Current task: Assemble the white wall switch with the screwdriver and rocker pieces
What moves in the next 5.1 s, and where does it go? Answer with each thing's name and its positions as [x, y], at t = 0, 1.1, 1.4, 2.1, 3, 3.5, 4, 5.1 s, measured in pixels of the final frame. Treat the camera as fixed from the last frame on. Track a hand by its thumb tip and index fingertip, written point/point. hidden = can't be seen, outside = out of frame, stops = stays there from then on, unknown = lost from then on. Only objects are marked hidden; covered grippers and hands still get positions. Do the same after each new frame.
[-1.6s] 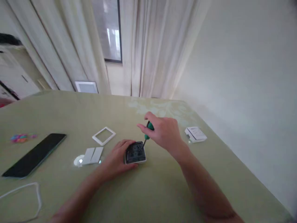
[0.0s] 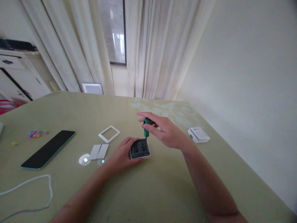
green-handled screwdriver: [147, 129] [148, 128] [149, 128] [142, 130] [140, 130] [147, 133] [163, 137] [151, 141]
white rocker piece: [103, 151] [103, 151] [103, 151] [103, 151] [103, 151] [103, 151] [105, 150] [139, 149]
left hand: [140, 158]/[141, 140] [142, 157]/[139, 138] [142, 158]/[139, 139] [141, 159]/[140, 144] [142, 159]/[141, 143] [142, 162]/[141, 141] [110, 154]/[112, 144] [138, 146]/[140, 141]
right hand: [145, 125]/[136, 116] [142, 122]/[143, 116] [142, 122]/[148, 121] [136, 124]/[141, 125] [140, 128]/[135, 120] [143, 121]/[152, 124] [161, 136]/[165, 130] [142, 157]/[142, 146]

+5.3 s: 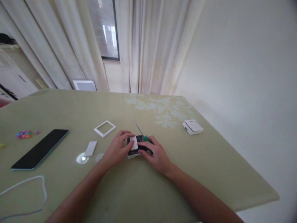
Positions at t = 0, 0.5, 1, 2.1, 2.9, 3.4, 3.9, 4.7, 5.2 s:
green-handled screwdriver: [145, 138] [139, 144] [139, 145] [140, 142] [138, 146] [137, 143] [146, 135] [145, 136] [144, 139]
wall switch base: [136, 146] [136, 147] [135, 148] [135, 148] [134, 149] [134, 149] [133, 150] stops
white rocker piece: [134, 143] [133, 145] [132, 146] [131, 146] [131, 148] [131, 148] [130, 147] [129, 148] [129, 153]
white rocker piece: [90, 149] [90, 149] [90, 149] [90, 149] [90, 149] [90, 149] [98, 147] [138, 148] [136, 148]
left hand: [134, 141]/[135, 137] [135, 140]/[134, 139] [134, 140]/[134, 139] [134, 137]/[134, 140] [134, 140]/[134, 141] [135, 138]/[135, 138] [103, 147]/[102, 142] [138, 139]/[136, 139] [138, 140]/[136, 140]
right hand: [139, 151]/[136, 144] [139, 154]/[132, 147] [139, 155]/[132, 149] [137, 152]/[134, 147] [134, 158]/[132, 150] [132, 156]/[131, 148] [139, 144]/[136, 139] [137, 154]/[138, 139] [137, 154]/[136, 149]

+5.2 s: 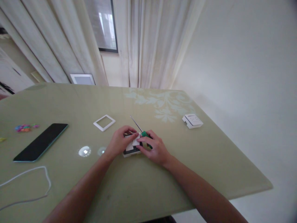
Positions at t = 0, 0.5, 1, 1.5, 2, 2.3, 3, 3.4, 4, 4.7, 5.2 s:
green-handled screwdriver: [143, 133] [142, 138] [141, 138] [138, 140] [147, 133] [150, 129] [145, 131] [146, 129] [209, 115] [190, 119] [170, 121]
wall switch base: [132, 145] [132, 145] [131, 146] [131, 146] [132, 146] [132, 146] [131, 146] [132, 145] [136, 138] [138, 140] [141, 137]
white rocker piece: [129, 146] [130, 146] [130, 147] [129, 148] [129, 144] [129, 144] [127, 143] [129, 143] [133, 137] [134, 138] [138, 136]
white rocker piece: [136, 141] [136, 143] [135, 144] [134, 145] [136, 143] [136, 143] [134, 142] [136, 143] [139, 136] [141, 137] [144, 135]
white square switch frame: [104, 123] [104, 123] [104, 123] [104, 123] [107, 124] [125, 128] [130, 143] [132, 143] [136, 137] [138, 138] [141, 135]
small white cardboard box: [193, 121] [193, 121] [193, 121] [193, 121] [193, 121] [193, 121] [193, 121] [193, 121] [191, 120] [176, 121] [156, 129]
left hand: [138, 134]/[136, 134] [137, 135]/[136, 137] [137, 136]/[136, 136] [139, 135]/[137, 137] [112, 127]/[109, 128] [126, 133]/[122, 134] [130, 153]/[132, 135] [130, 155]/[133, 135] [135, 145]/[132, 132] [136, 147]/[134, 132] [141, 144]/[133, 127]
right hand: [137, 147]/[136, 142] [139, 150]/[136, 147] [139, 151]/[137, 148] [136, 152]/[136, 152] [142, 143]/[139, 142] [144, 140]/[141, 135] [134, 157]/[137, 132] [134, 159]/[138, 133] [187, 116]/[198, 113] [175, 122]/[182, 120] [155, 126]/[163, 126]

